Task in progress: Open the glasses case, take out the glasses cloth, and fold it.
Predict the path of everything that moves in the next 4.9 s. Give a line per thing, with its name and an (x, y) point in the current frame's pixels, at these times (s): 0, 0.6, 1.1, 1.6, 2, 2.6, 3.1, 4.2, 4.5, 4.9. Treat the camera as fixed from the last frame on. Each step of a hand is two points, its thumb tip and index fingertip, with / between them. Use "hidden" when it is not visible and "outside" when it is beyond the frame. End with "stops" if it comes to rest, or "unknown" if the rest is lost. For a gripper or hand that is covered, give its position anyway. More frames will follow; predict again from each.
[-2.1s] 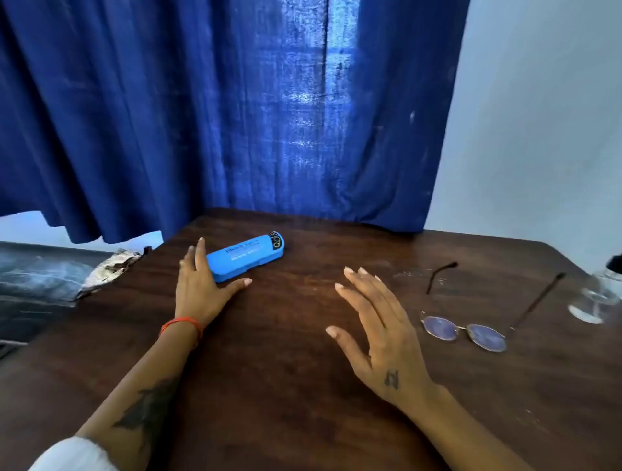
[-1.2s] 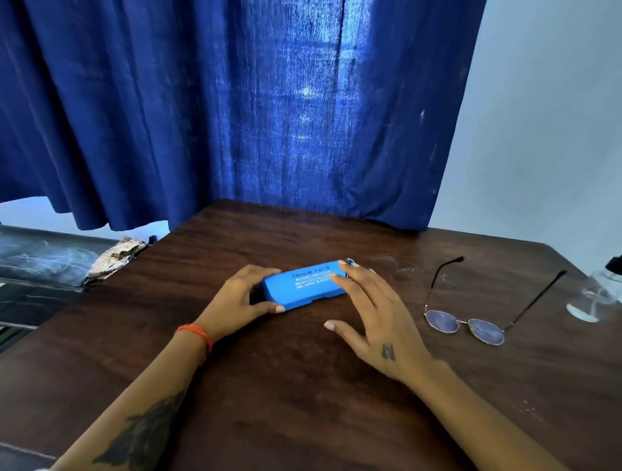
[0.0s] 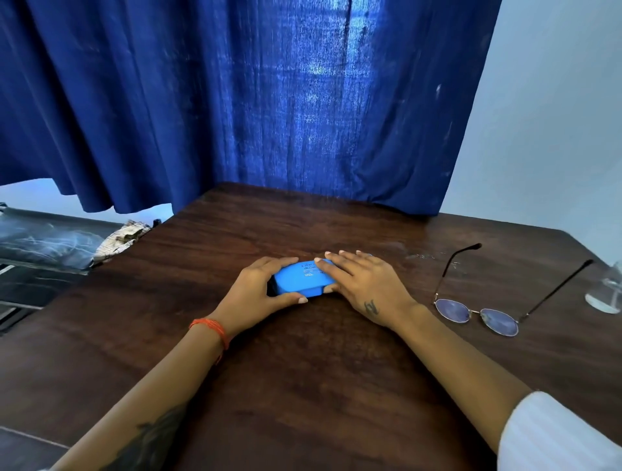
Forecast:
blue glasses case: (317, 276) (325, 277) (322, 277) (323, 278) (332, 284) (371, 312) stops
yellow cleaning cloth: hidden (323, 282) (307, 287) (313, 272) (400, 325) (429, 332) (471, 342) (452, 279) (436, 393) (430, 388)
left hand: (305, 298)/(298, 254) (308, 310)/(291, 235) (308, 306)/(289, 234) (307, 303)/(292, 238) (315, 310)/(300, 245) (465, 352)/(449, 288) (448, 306)/(448, 302) (404, 269)/(418, 269) (372, 401)/(392, 413) (381, 368)/(385, 375)
right hand: (329, 289)/(323, 260) (322, 250)/(318, 243) (332, 282)/(307, 276) (333, 257)/(324, 259) (410, 288)/(409, 285) (443, 327)/(459, 337) (506, 306)/(458, 309) (484, 285)/(523, 280) (478, 456)/(496, 439) (468, 405)/(474, 407)

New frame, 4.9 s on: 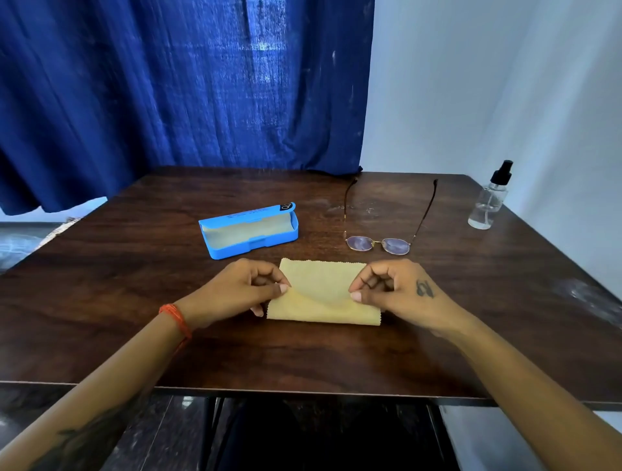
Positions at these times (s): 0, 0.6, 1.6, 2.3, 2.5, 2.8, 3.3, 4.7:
yellow cleaning cloth: (324, 292) (324, 286) (322, 282) (324, 271) (324, 269) (323, 272) (334, 279) (330, 283)
left hand: (288, 286)/(291, 290) (303, 320)/(306, 285) (290, 275)/(294, 258) (289, 260)/(293, 256) (291, 267)/(298, 248) (290, 270)/(298, 257) (302, 300)/(300, 301) (315, 270)/(321, 262)
right hand: (348, 297)/(351, 296) (343, 318)/(343, 294) (352, 279)/(349, 267) (352, 263)/(349, 256) (348, 261)/(348, 249) (348, 269)/(348, 263) (349, 246)/(348, 238) (343, 266)/(333, 263)

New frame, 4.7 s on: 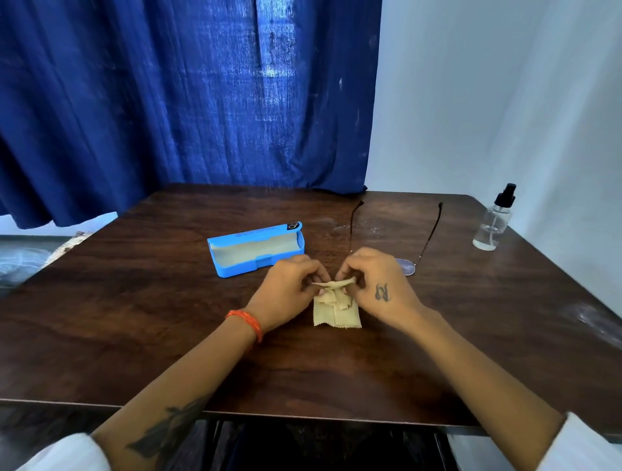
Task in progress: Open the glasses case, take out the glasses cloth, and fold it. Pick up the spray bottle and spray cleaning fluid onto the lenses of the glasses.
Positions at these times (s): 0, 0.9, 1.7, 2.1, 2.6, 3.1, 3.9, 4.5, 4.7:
yellow cleaning cloth: (336, 303) (338, 316) stops
metal-framed glasses: (400, 265) (400, 265) (400, 265) (394, 256) (398, 232) (388, 221) (399, 215) (393, 213) (392, 213)
clear spray bottle with black cap: (494, 221) (494, 221) (494, 221) (489, 220) (448, 244) (423, 256) (408, 259) (434, 257) (436, 255)
left hand: (321, 290)/(328, 282) (339, 272)/(339, 238) (354, 259)/(357, 230) (355, 257)/(359, 252) (357, 231)/(360, 223) (354, 230)/(358, 220) (363, 226)/(365, 219) (356, 224)/(358, 216) (356, 224)/(356, 217)
right hand: (349, 287)/(339, 283) (433, 265)/(429, 250) (483, 219)/(523, 183) (481, 214)/(511, 184) (451, 224)/(477, 194) (400, 245)/(426, 199) (397, 252)/(402, 213) (423, 248)/(438, 209) (425, 243)/(443, 206)

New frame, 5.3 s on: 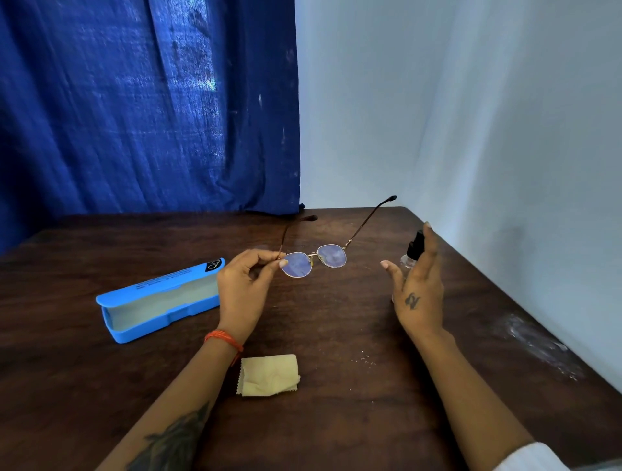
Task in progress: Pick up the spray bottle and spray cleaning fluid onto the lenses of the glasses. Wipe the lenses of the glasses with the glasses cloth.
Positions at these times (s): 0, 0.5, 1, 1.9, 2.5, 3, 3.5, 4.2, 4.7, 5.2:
yellow cleaning cloth: (268, 375) (268, 375) (261, 375) (295, 283) (288, 297) (306, 282) (283, 299) (276, 299) (320, 273) (293, 297)
metal-framed glasses: (314, 257) (311, 264) (308, 270) (316, 281) (307, 295) (297, 295) (300, 302) (298, 299) (301, 298) (304, 301)
left hand: (283, 261)/(283, 252) (279, 263)/(279, 255) (278, 268)/(277, 260) (286, 273)/(287, 263) (275, 291)/(278, 282) (263, 289)/(266, 279) (269, 293)/(274, 284) (260, 289)/(266, 279) (267, 290)/(272, 283) (269, 293)/(273, 282)
right hand: (384, 260)/(426, 224) (309, 292)/(335, 240) (269, 378)/(260, 371) (296, 296)/(287, 281) (289, 309)/(274, 294) (304, 287)/(300, 275) (279, 311)/(268, 299) (277, 309)/(262, 295) (318, 275)/(310, 258) (291, 295)/(280, 295)

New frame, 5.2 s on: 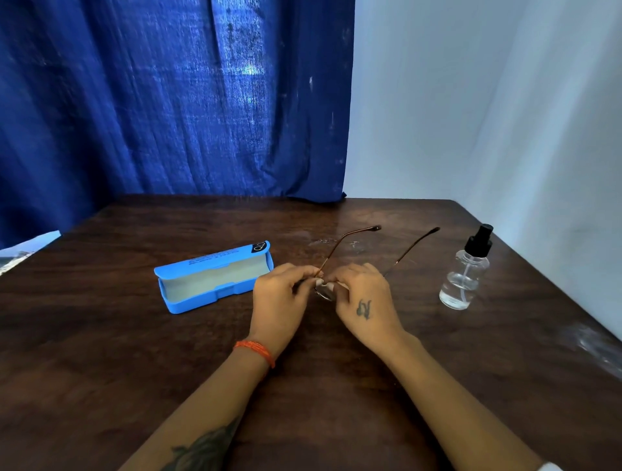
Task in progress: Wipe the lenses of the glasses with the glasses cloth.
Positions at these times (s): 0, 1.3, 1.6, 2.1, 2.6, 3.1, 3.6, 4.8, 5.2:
yellow cleaning cloth: (336, 285) (325, 287) (324, 295) (318, 279) (355, 280) (369, 268) (360, 271) (345, 285) (340, 285)
metal-framed glasses: (348, 289) (343, 289) (342, 290) (341, 288) (338, 279) (337, 277) (328, 279) (321, 274) (320, 273)
left hand: (313, 279)/(318, 268) (307, 277)/(314, 264) (307, 277)/(313, 263) (305, 275)/(312, 263) (299, 266)/(302, 254) (301, 260)/(300, 247) (338, 285)/(311, 252) (326, 273)/(315, 263) (323, 271)/(316, 267)
right hand: (335, 282)/(323, 281) (316, 299)/(313, 281) (329, 305)/(314, 297) (315, 296)/(313, 276) (346, 277)/(350, 280) (382, 250)/(372, 270) (371, 250)/(363, 270) (330, 295)/(333, 287) (327, 300)/(325, 285)

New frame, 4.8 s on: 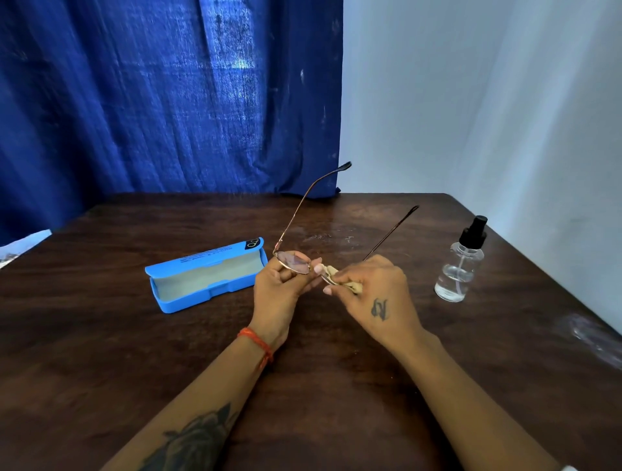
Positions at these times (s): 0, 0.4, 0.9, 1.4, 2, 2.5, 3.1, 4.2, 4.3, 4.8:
yellow cleaning cloth: (340, 280) (335, 280) (335, 279) (332, 276) (330, 276) (324, 275) (345, 261) (330, 275) (326, 274) (329, 278)
metal-framed glasses: (316, 269) (315, 268) (311, 267) (305, 265) stops
left hand: (321, 268)/(310, 258) (317, 266)/(310, 262) (309, 264)/(309, 262) stops
right hand: (325, 290)/(328, 281) (323, 295)/(320, 280) (321, 292)/(320, 266) (352, 291)/(331, 283) (335, 286)/(319, 268) (346, 289)/(324, 274) (344, 274)/(338, 245) (331, 280)/(330, 268) (331, 280)/(326, 268) (333, 284)/(328, 272)

